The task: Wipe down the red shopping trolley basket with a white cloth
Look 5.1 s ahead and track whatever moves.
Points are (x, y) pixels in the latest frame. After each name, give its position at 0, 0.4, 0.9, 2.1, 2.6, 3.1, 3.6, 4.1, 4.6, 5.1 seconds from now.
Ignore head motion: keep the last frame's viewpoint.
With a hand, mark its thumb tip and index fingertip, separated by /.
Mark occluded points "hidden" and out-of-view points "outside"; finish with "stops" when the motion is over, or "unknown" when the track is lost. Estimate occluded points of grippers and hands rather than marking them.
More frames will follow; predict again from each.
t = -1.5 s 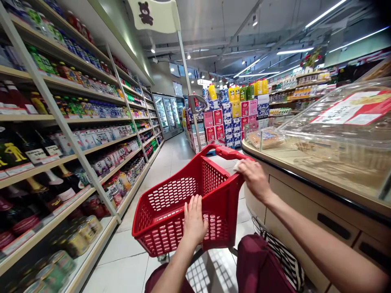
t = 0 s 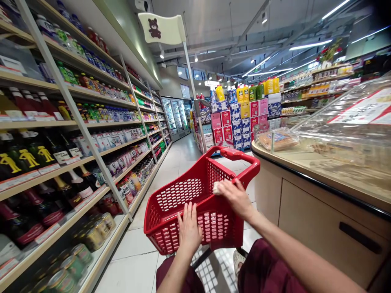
white cloth: (217, 188) (205, 197) (188, 220) (165, 230) (163, 231) (171, 226) (238, 182) (250, 172) (230, 219) (239, 221)
left hand: (195, 226)/(195, 205) (199, 218)/(195, 198) (185, 218)/(187, 210) (162, 234)/(165, 222) (164, 232)/(165, 218) (168, 231)/(168, 217) (216, 234)/(208, 208) (216, 246)/(217, 224) (235, 222)/(235, 215) (237, 221)/(237, 221)
right hand: (227, 192)/(219, 187) (213, 205)/(205, 193) (237, 197)/(227, 186) (221, 211)/(213, 201) (221, 211)/(213, 200) (220, 210)/(212, 200) (239, 189)/(236, 179) (249, 191)/(244, 184) (234, 223)/(232, 222) (242, 220)/(238, 210)

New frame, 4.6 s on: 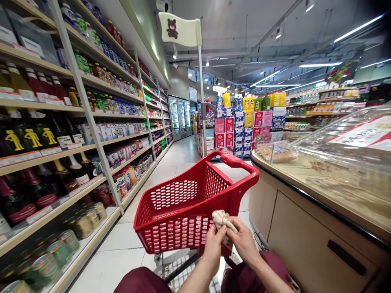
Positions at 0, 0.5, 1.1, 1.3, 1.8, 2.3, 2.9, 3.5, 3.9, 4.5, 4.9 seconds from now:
white cloth: (222, 221) (230, 224) (245, 190) (228, 213) (218, 214) (177, 218) (148, 230) (160, 225) (178, 223) (203, 202) (213, 202)
left hand: (226, 225)/(227, 219) (228, 224)/(229, 225) (200, 239)/(202, 230) (200, 244)/(204, 228) (190, 252)/(196, 230) (158, 255)/(163, 235) (139, 261)/(141, 243) (144, 258)/(148, 238) (161, 250)/(165, 230) (184, 243)/(189, 224) (196, 238)/(201, 220)
right hand: (225, 226)/(224, 225) (233, 224)/(230, 214) (247, 202)/(244, 194) (236, 215)/(230, 211) (221, 219)/(217, 214) (177, 230)/(174, 228) (154, 234)/(147, 230) (162, 244)/(153, 240) (182, 238)/(172, 234) (208, 226)/(199, 220) (218, 222)/(208, 216)

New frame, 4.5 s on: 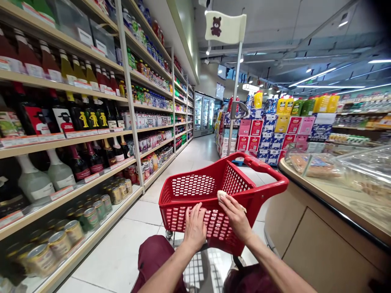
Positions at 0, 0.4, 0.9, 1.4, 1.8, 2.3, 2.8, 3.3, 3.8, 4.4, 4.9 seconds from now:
white cloth: (222, 196) (233, 199) (248, 219) (262, 179) (260, 179) (250, 181) (230, 189) (252, 180) (229, 186) (238, 184) (214, 192)
left hand: (201, 226)/(207, 212) (212, 226)/(219, 211) (223, 221)/(230, 206) (212, 218)/(215, 197) (213, 218)/(215, 198) (212, 218)/(214, 198) (209, 219)/(215, 198) (209, 219)/(213, 198) (203, 220)/(207, 198) (197, 220)/(199, 199) (196, 222)/(198, 200)
right hand: (225, 219)/(217, 211) (236, 217)/(227, 209) (263, 224)/(250, 217) (266, 188)/(256, 181) (260, 190)/(250, 181) (250, 192)/(242, 184) (240, 198)/(230, 189) (248, 193)/(239, 183) (234, 195)/(226, 188) (233, 198)/(224, 187) (221, 201)/(213, 192)

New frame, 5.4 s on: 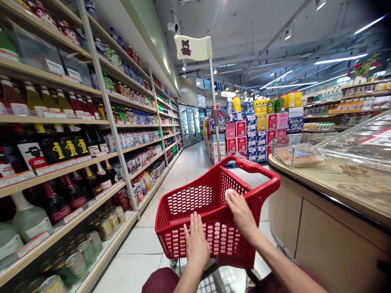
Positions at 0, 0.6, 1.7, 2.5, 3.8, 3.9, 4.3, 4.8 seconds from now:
white cloth: (229, 195) (234, 192) (214, 204) (223, 197) (208, 203) (199, 208) (197, 209) (195, 207)
left hand: (202, 241)/(198, 216) (200, 241)/(199, 216) (204, 240)/(202, 215) (197, 240)/(194, 216) (186, 244)/(184, 219) unknown
right hand: (232, 209)/(221, 198) (244, 202)/(232, 192) (223, 213)/(212, 204) (227, 209)/(216, 200) (215, 214)/(205, 204) (207, 218)/(197, 209) (203, 219)/(194, 211) (195, 215)/(194, 200)

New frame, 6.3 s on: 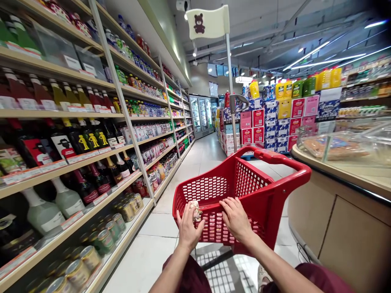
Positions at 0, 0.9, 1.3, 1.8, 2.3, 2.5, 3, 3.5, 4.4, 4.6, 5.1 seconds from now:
white cloth: (195, 210) (186, 209) (193, 208) (197, 205) (180, 208) (192, 205) (199, 204) (188, 205) (183, 206) (203, 204) (192, 204)
left hand: (199, 219)/(198, 206) (181, 217)/(187, 208) (187, 217)/(193, 207) (188, 217)/(194, 207) (178, 217)/(182, 205) (185, 216)/(190, 204) (190, 215)/(196, 205) (182, 215)/(186, 205) (183, 213)/(186, 203) (195, 214)/(202, 205) (188, 214)/(191, 203)

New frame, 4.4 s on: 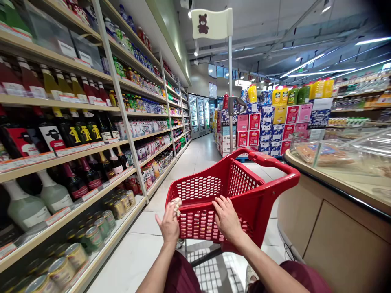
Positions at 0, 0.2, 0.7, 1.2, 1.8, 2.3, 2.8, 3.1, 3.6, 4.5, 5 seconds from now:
white cloth: (177, 205) (197, 205) (186, 204) (179, 204) (199, 206) (255, 185) (259, 173) (262, 167) (230, 187) (254, 210) (236, 206)
red shopping trolley: (221, 198) (221, 198) (221, 198) (221, 198) (221, 198) (221, 198) (218, 187) (217, 175) (218, 173) (239, 172) (230, 172)
left hand: (176, 213)/(180, 202) (188, 214)/(196, 205) (181, 213)/(185, 203) (179, 213)/(183, 202) (192, 221)/(191, 204) (191, 220)/(191, 202) (195, 211)/(197, 199) (199, 208)/(203, 197) (211, 210)/(208, 195) (228, 210)/(229, 202) (218, 214)/(222, 202)
right hand: (219, 213)/(212, 202) (219, 213)/(213, 203) (218, 214)/(213, 203) (219, 214)/(212, 203) (198, 206)/(195, 200) (254, 192)/(245, 187) unknown

